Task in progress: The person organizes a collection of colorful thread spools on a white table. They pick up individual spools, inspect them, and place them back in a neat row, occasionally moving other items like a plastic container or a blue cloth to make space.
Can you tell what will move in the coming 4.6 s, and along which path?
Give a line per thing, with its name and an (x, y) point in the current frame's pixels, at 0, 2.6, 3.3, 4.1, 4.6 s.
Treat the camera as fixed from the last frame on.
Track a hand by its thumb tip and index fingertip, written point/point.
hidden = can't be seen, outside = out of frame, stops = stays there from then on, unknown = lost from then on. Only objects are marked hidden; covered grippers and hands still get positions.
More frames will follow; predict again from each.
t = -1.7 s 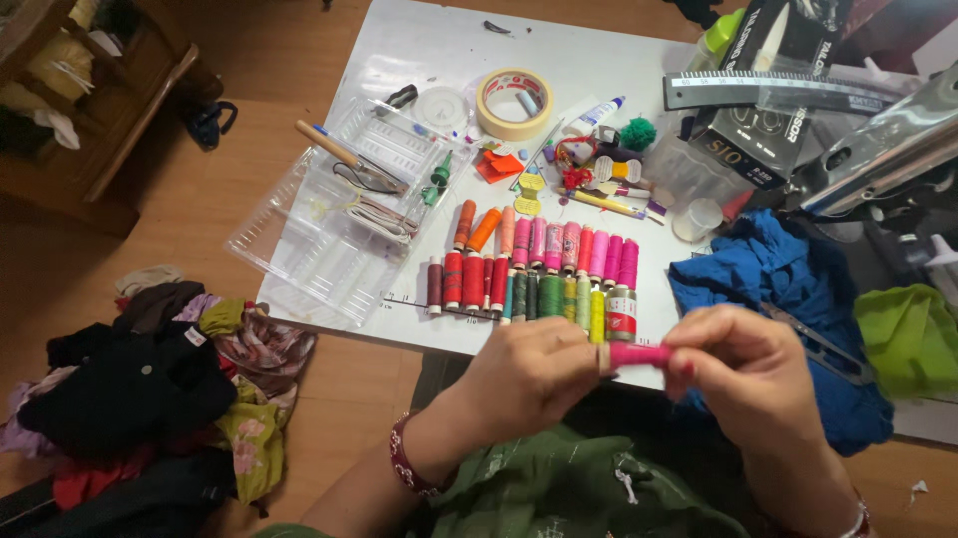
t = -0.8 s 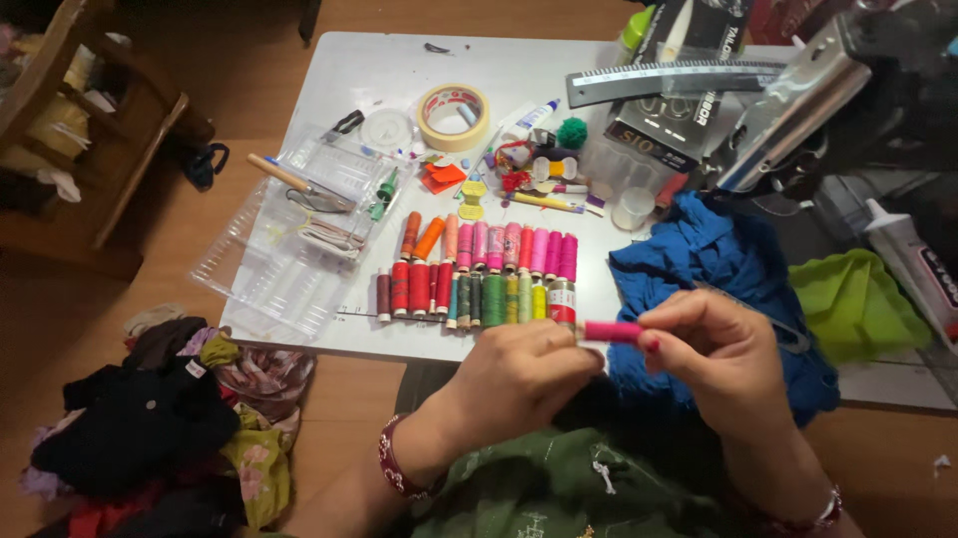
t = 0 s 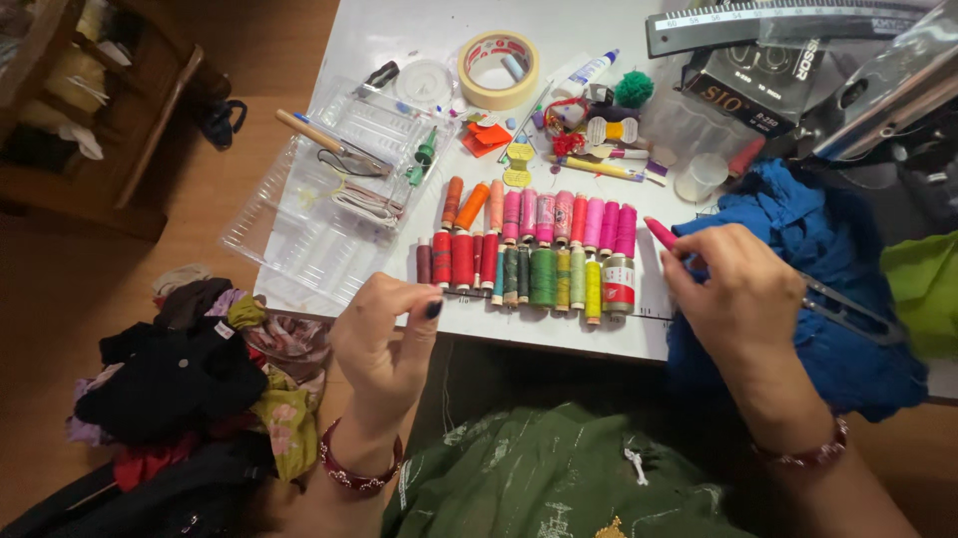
magenta thread spool: (663, 235) (630, 255) stops
white card of olive thread: hidden (562, 160) (578, 161) (515, 259) (303, 259)
left hand: (437, 296)/(430, 293) (444, 118)/(442, 121) (561, 144)/(569, 132) (499, 269)/(502, 248) (301, 268)/(288, 254)
right hand: (666, 251)/(684, 251) (613, 171)/(600, 163) (588, 175)/(593, 170) (559, 280)/(557, 257) (544, 276)/(562, 273)

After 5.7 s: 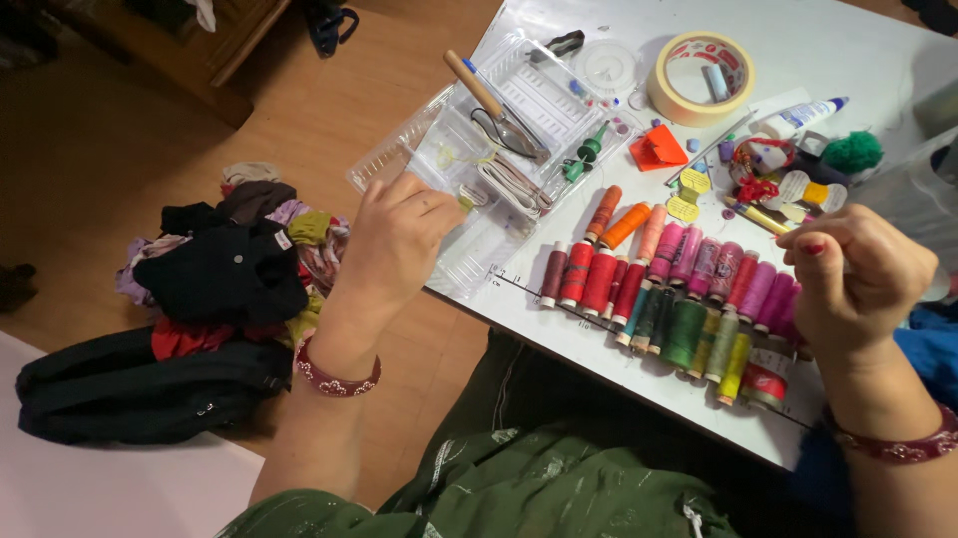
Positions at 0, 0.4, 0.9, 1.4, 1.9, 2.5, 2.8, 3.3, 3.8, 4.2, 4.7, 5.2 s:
green yarn pom-pom: (853, 152) (853, 152) (853, 152) (853, 152) (828, 118) (788, 154) (768, 202) (799, 185) (767, 203) (500, 165) (656, 75) hidden
left hand: (448, 224)/(457, 222) (435, 210)/(454, 195) (565, 232)/(581, 206) (732, 122)/(744, 118) (795, 103)/(810, 97) (726, 173)/(722, 165) (739, 219)/(743, 178) (670, 125)/(688, 94) (724, 208)/(750, 183) (475, 166)/(480, 146) (631, 60)/(642, 49) (712, 52)/(712, 47)
right hand: (809, 222)/(797, 249) (812, 214)/(794, 233) (861, 196)/(840, 205) outside outside/(927, 181) (785, 205)/(780, 174) (763, 208)/(755, 184) (820, 193)/(805, 170) (835, 207)/(826, 188) (849, 207)/(833, 196) (879, 203)/(862, 197) outside/(914, 197)

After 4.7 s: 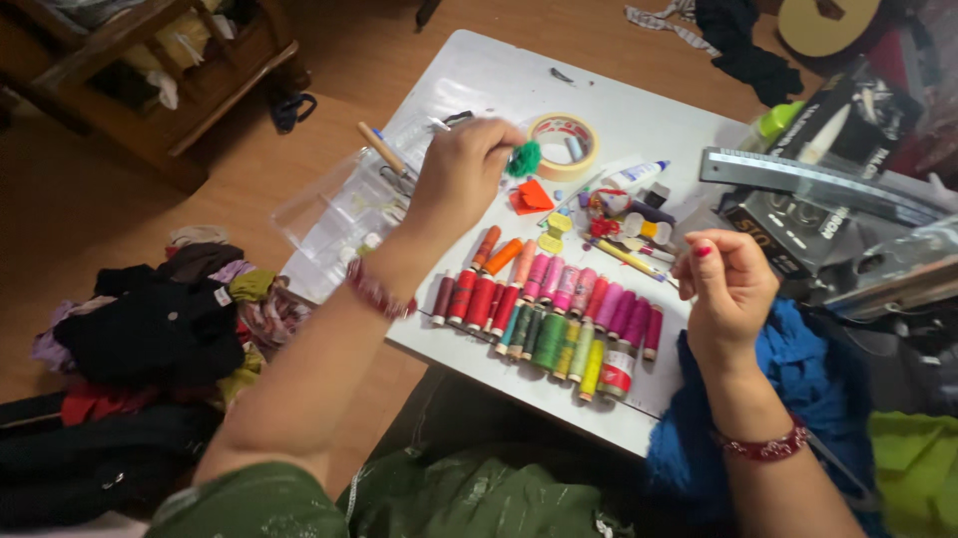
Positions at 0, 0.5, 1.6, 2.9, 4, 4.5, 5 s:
green yarn pom-pom: (524, 158) hidden (541, 129) stops
white glue bottle with blue cap: (638, 175) (638, 175) (558, 216) (531, 85) (535, 99) (525, 77) (508, 75)
left hand: (508, 148)/(515, 140) (581, 140)/(580, 137) (548, 236)/(553, 198) (524, 71)/(509, 40) (513, 103)/(545, 77) (507, 89)/(509, 55) (511, 103)/(502, 79)
right hand: (702, 246)/(692, 242) (769, 245)/(721, 240) (683, 245)/(670, 227) (691, 239)/(667, 228) (683, 258)/(665, 235) stops

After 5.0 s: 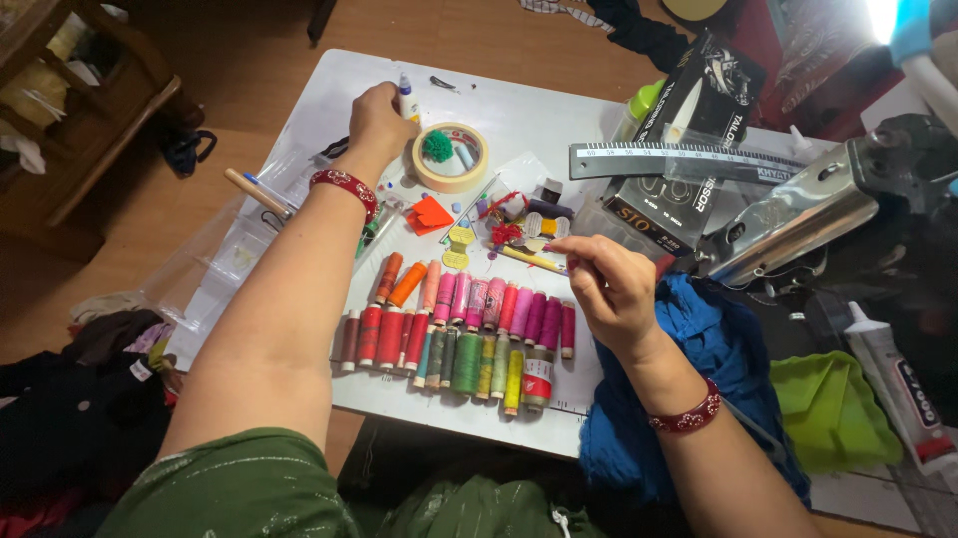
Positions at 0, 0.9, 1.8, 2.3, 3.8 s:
white glue bottle with blue cap: (407, 102) (400, 135) stops
bright orange thread spool: (407, 284) (407, 284) (414, 296) (412, 294) (404, 305)
left hand: (415, 129)/(402, 106) (445, 398)/(420, 299) (452, 406)/(426, 305) (448, 414)/(437, 331) (442, 408)/(412, 307)
right hand: (575, 263)/(557, 243) (538, 362)/(537, 298) (483, 424)/(489, 337) (485, 427)/(493, 340) (532, 437)/(536, 365)

